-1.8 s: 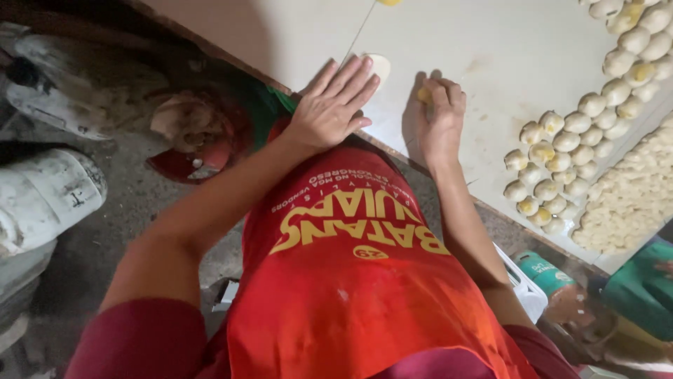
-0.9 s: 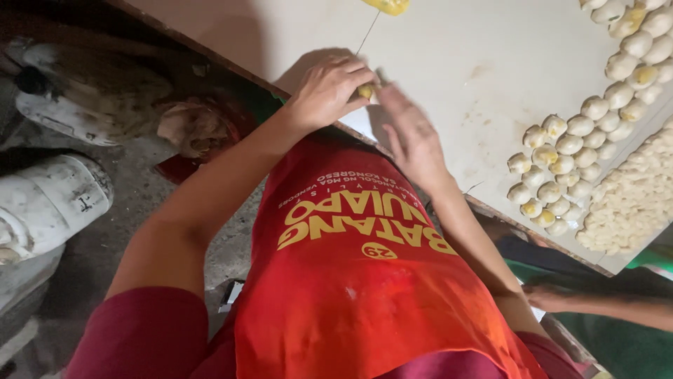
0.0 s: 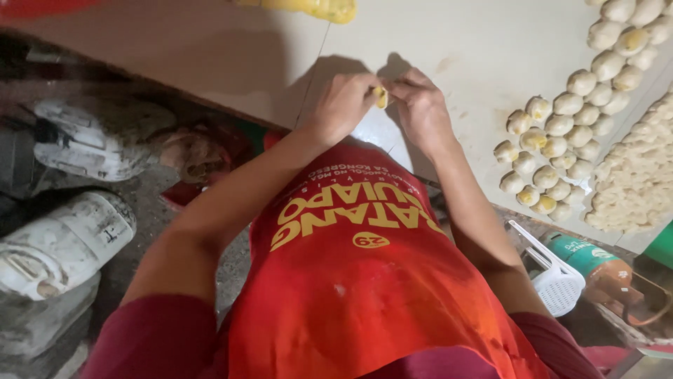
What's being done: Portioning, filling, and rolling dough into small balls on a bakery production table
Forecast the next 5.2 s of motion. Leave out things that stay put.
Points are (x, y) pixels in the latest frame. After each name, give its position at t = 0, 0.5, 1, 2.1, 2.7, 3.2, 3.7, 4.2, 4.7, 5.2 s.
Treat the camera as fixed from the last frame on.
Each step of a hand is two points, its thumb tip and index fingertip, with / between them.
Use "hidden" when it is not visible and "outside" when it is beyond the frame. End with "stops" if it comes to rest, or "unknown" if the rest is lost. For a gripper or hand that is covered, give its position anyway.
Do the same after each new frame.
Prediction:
yellow filling log: (300, 5) (300, 5) (300, 5) outside (446, 28) (421, 59) stops
white dough piece: (381, 97) (397, 85) (408, 56) hidden hidden hidden hidden hidden hidden hidden
white dough piece: hidden hidden hidden hidden hidden hidden hidden hidden (466, 109) (409, 125)
left hand: (379, 96)/(381, 88) (401, 74)/(406, 58) (395, 68)/(406, 54) outside (458, 11)/outside (467, 53)/(466, 8) (442, 51)/(435, 27) (468, 67)/(472, 42) (442, 127)/(444, 120) (371, 117)/(410, 114)
right hand: (392, 90)/(386, 94) (413, 72)/(411, 80) (415, 63)/(411, 28) outside (444, 20)/outside (631, 96)/(656, 79) outside outside (476, 119)/(474, 119) (401, 131)/(411, 126)

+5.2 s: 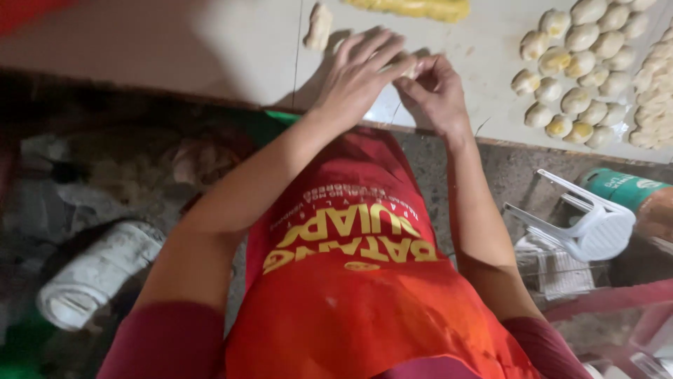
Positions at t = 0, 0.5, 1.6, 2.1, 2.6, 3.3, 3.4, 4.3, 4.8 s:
yellow filling log: (408, 5) (408, 5) (408, 5) (408, 5) (428, 5) outside stops
white dough piece: (412, 72) (435, 78) hidden (428, 77) (433, 75) hidden hidden (438, 76) (433, 73)
yellow filling ball: hidden hidden hidden hidden hidden hidden (530, 44) (491, 80) (429, 91)
left hand: (369, 74)/(411, 59) (351, 38)/(370, 17) (416, 129)/(412, 66) (428, 132)/(426, 64) (429, 137)/(445, 79) outside outside (435, 141)/(449, 87) (424, 103)/(431, 79)
right hand: (405, 80)/(415, 72) (444, 84)/(449, 79) (388, 28)/(396, 12) (492, 6)/outside (453, 8)/outside (507, 35)/outside (627, 21)/outside (487, 87)/(492, 65) (435, 75)/(435, 57)

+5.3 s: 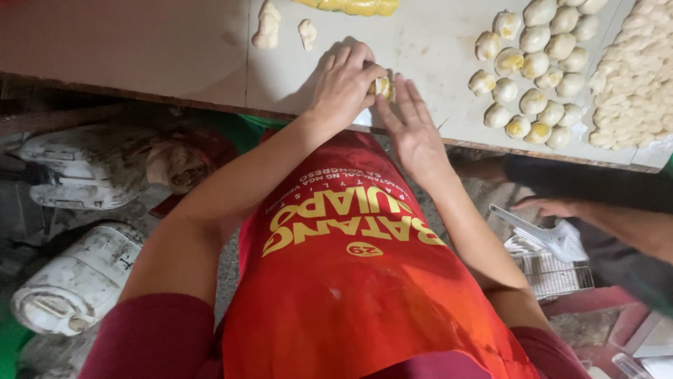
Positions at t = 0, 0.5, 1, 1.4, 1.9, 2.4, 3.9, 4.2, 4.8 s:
white dough piece: (385, 87) (389, 91) (388, 89) (397, 94) (385, 85) (387, 80) (445, 40) (440, 31) (440, 31)
small white dough piece: (307, 34) (307, 34) (307, 34) (307, 34) (307, 34) (307, 34) (316, 42) (355, 82) (355, 82)
yellow filling ball: (380, 86) (386, 94) (394, 93) (402, 92) (388, 86) (391, 79) hidden hidden hidden
left hand: (376, 98)/(380, 75) (383, 98)/(392, 77) (382, 86)/(390, 82) (406, 105)/(405, 89) (388, 89)/(382, 80) (374, 83)/(387, 68) (310, 40)/(319, 37) (336, 75)/(349, 44) (346, 113)/(322, 57)
right hand: (402, 124)/(377, 95) (404, 99)/(412, 85) (399, 111)/(386, 95) (391, 110)/(410, 80) (383, 104)/(398, 68) (396, 88)/(402, 46) (434, 39)/(446, 18) (377, 24)/outside (346, 19)/outside

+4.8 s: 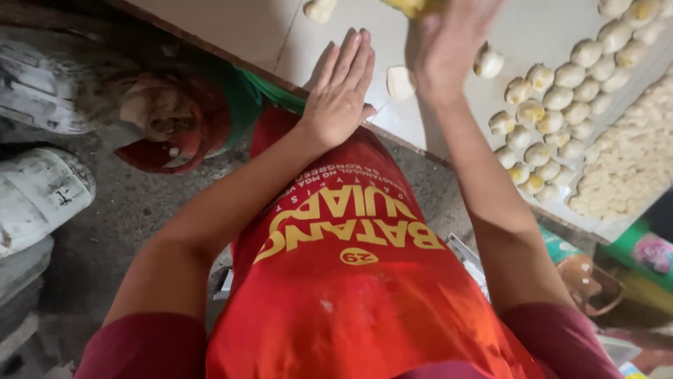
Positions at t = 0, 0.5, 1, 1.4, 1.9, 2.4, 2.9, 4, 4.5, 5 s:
yellow filling log: (413, 5) (421, 4) (430, 3) outside outside stops
small white dough piece: (400, 83) (399, 80) (414, 78) (430, 81) (430, 81) (430, 81) (415, 81) (412, 74) (409, 78) (441, 89)
yellow filling ball: hidden hidden hidden (456, 17) (495, 63) (441, 91) (404, 70) (399, 81) (409, 85) (421, 89)
left hand: (378, 108)/(378, 44) (396, 125)/(396, 54) (397, 130)/(411, 77) (424, 51)/outside outside/(519, 7) outside (392, 84)/(405, 54) (387, 86)/(427, 46) (390, 86)/(405, 70) (416, 91)/(420, 75)
right hand: (418, 14)/outside (418, 25)/outside (443, 13)/(444, 1) (447, 7)/(446, 1) (591, 63)/outside (438, 96)/(454, 62) (417, 78)/(432, 63) (438, 83)/(430, 87) (403, 97)/(398, 77) (406, 98)/(434, 81)

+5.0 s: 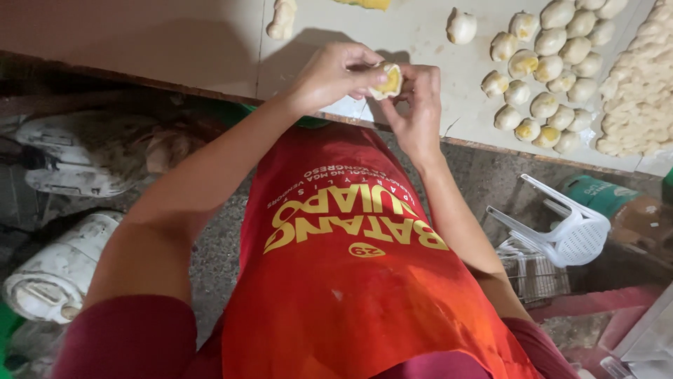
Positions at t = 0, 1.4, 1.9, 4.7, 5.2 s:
small white dough piece: (385, 82) (378, 58) (400, 33) hidden hidden
long white dough piece: (282, 18) (282, 18) (282, 18) (282, 18) (343, 81)
yellow filling ball: (388, 81) (374, 62) hidden hidden hidden
left hand: (383, 85)/(384, 69) (370, 69)/(365, 56) (388, 42)/(396, 26) (314, 105)/(278, 70) (353, 136)/(315, 73)
right hand: (377, 94)/(397, 71) (377, 67)/(386, 48) (404, 45)/(401, 52) (391, 20)/outside (338, 11)/outside

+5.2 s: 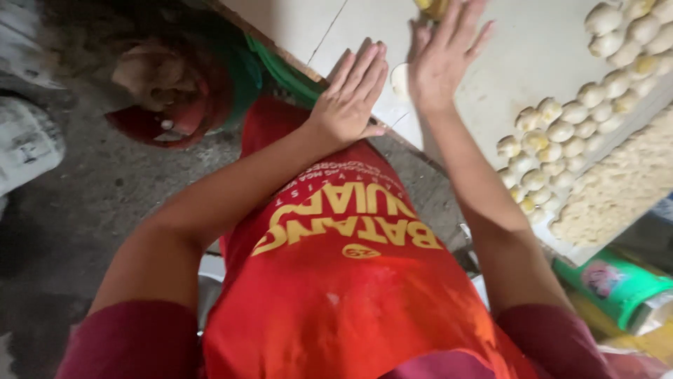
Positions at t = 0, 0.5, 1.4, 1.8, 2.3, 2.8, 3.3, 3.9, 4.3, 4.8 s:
yellow filling log: (431, 6) (431, 6) (454, 5) (462, 17) (462, 17) (462, 17) (462, 17) (462, 17) (462, 17) hidden
long white dough piece: (401, 81) (414, 75) (436, 86) (436, 86) (436, 86) (415, 93) (420, 93) (421, 91) (427, 87) (463, 75)
yellow filling ball: hidden hidden (489, 32) (508, 78) (456, 109) (413, 79) (406, 88) (417, 89) (419, 86) hidden
left hand: (388, 136)/(390, 62) (393, 144)/(415, 73) (487, 11)/(479, 4) (515, 5)/(517, 14) (441, 5)/(426, 10) (408, 86)/(418, 65) (407, 94)/(417, 81) (418, 85)/(413, 79) (395, 83)/(420, 60) (431, 63)/(463, 31)
right hand: (422, 13)/outside (496, 22)/(504, 2) (481, 30)/(484, 17) (588, 87)/(594, 21) (448, 112)/(462, 86) (430, 64)/(431, 60) (411, 130)/(432, 106) (416, 105)/(432, 77) (425, 108)/(463, 73) (470, 79)/(467, 70)

